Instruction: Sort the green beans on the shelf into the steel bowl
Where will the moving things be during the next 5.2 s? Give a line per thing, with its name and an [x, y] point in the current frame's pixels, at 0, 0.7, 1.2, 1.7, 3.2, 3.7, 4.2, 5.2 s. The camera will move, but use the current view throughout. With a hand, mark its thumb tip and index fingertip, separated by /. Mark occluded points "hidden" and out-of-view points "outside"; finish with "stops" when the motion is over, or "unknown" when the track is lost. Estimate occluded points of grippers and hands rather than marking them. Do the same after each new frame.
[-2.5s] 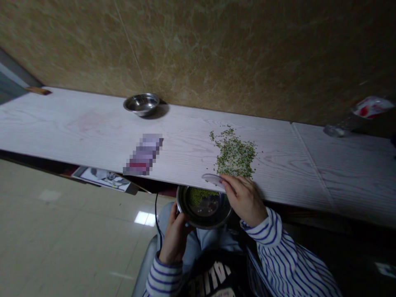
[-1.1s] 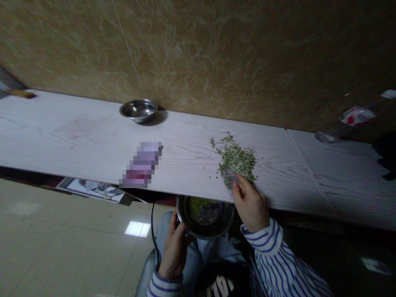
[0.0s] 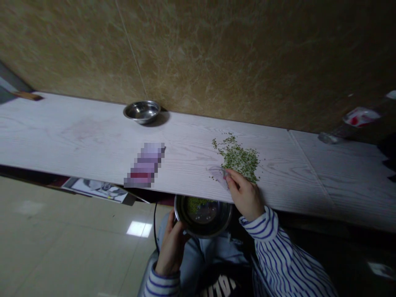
steel bowl with green beans: [203, 213] [201, 214] [204, 224] [223, 239] [230, 241] [229, 235] [228, 230] [229, 229]
clear plastic scraper: [218, 175] [205, 190] [233, 195] [269, 199] [279, 193] [246, 194] [237, 176] [240, 168]
left hand: [187, 219]/[181, 202] [184, 224]/[180, 205] [191, 235]/[183, 218] [206, 254]/[196, 231] [211, 246]/[202, 226] unknown
right hand: [230, 178]/[225, 170] [217, 188]/[210, 183] [248, 197]/[239, 189] [281, 206]/[273, 194] [290, 201]/[287, 188] [261, 197]/[251, 189] [250, 177]/[242, 172] [252, 171]/[245, 166]

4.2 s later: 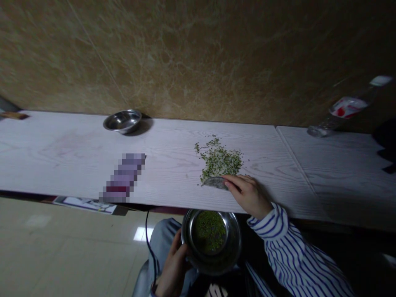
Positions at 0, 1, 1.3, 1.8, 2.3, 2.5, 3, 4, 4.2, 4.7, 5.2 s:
steel bowl with green beans: [212, 238] [212, 238] [213, 238] [213, 237] [214, 238] [216, 239] [218, 238] stops
clear plastic scraper: [215, 182] [218, 173] [216, 179] [225, 185] [224, 185] [227, 193] [248, 196] [253, 208] [250, 206] [252, 199] [252, 203]
left hand: [190, 238]/[185, 226] [190, 240]/[185, 226] [191, 240]/[185, 227] [192, 240]/[187, 225] [194, 241]/[190, 225] [196, 242]/[192, 225] [199, 243]/[193, 225] [202, 243]/[196, 224] stops
right hand: [228, 182]/[220, 177] [230, 175]/[224, 171] [231, 184]/[223, 180] [239, 189]/[232, 184] [239, 194]/[230, 188] [241, 198]/[232, 192] [265, 205]/[257, 196] [270, 219]/[261, 209] [268, 217]/[261, 208] [267, 208]/[260, 199] [269, 213]/[261, 203]

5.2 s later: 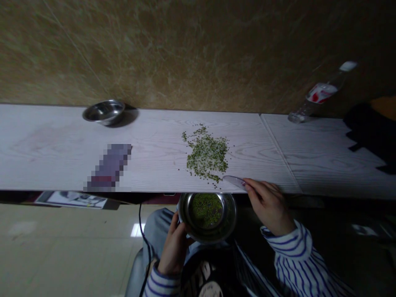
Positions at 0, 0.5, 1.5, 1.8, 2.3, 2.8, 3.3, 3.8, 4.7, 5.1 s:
clear plastic scraper: [235, 181] [232, 184] [232, 177] [229, 183] [234, 187] [234, 187] [230, 182] [228, 184] [225, 185] [228, 182]
right hand: [248, 188]/[242, 180] [246, 190]/[239, 184] [245, 182]/[237, 176] [243, 186]/[236, 180] [250, 193]/[243, 186] [250, 193]/[242, 185] [244, 187]/[237, 180] [243, 188]/[235, 182] [240, 187]/[231, 182] [242, 186]/[235, 180]

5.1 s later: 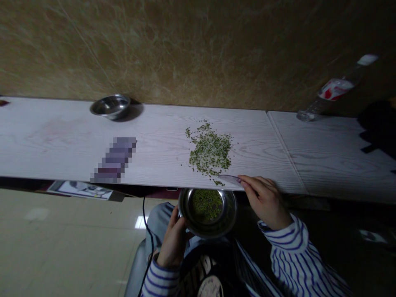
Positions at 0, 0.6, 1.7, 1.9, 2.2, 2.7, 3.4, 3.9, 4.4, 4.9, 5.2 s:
clear plastic scraper: [230, 180] [221, 179] [215, 177] [213, 175] [207, 175] [208, 186] [217, 181] [209, 191] [232, 180] [233, 183] [236, 181]
right hand: [244, 184]/[237, 177] [235, 183]/[227, 177] [228, 180]/[220, 173] [224, 178]/[217, 172] [221, 177]/[213, 173] [223, 185]/[215, 182] [230, 186]/[224, 178] [226, 194]/[217, 188] [246, 184]/[241, 177] [248, 188]/[242, 180] [251, 186]/[244, 179]

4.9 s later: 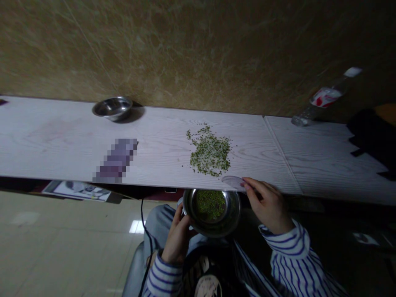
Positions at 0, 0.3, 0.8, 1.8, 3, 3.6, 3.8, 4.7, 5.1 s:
steel bowl with green beans: [212, 211] [212, 212] [210, 211] [200, 218] [202, 211] [205, 210] [205, 210] [208, 211] [209, 211]
clear plastic scraper: [233, 182] [236, 181] [218, 186] [233, 182] [211, 170] [223, 151] [220, 154] [241, 159] [245, 166]
left hand: [194, 216]/[190, 200] [194, 216]/[189, 200] [192, 215]/[187, 199] [180, 224]/[177, 210] [183, 214]/[177, 205] [186, 212]/[182, 202] [186, 212]/[181, 203] [190, 211]/[185, 200] [190, 212]/[185, 201]
right hand: [248, 187]/[242, 180] [250, 185]/[244, 179] [234, 189]/[226, 183] [246, 188]/[243, 179] [223, 171]/[217, 166] [233, 154]/[229, 149] [230, 157]/[226, 152] [251, 164]/[248, 158] [254, 170]/[251, 164]

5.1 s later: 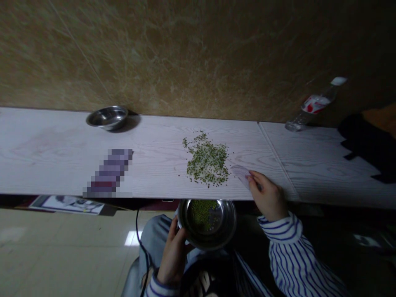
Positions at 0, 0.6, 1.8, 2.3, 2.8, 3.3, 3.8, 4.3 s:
clear plastic scraper: [242, 174] [249, 160] [222, 168] [222, 169] [211, 174] [207, 179] [216, 187] [210, 188]
left hand: [188, 224]/[182, 212] [188, 228]/[183, 214] [184, 230]/[181, 215] stops
right hand: [251, 178]/[248, 172] [255, 161]/[254, 156] [227, 169]/[227, 164] [227, 171]/[225, 166] [219, 176]/[217, 170] [217, 181]/[213, 174] [224, 190]/[220, 183] [221, 191]/[217, 184]

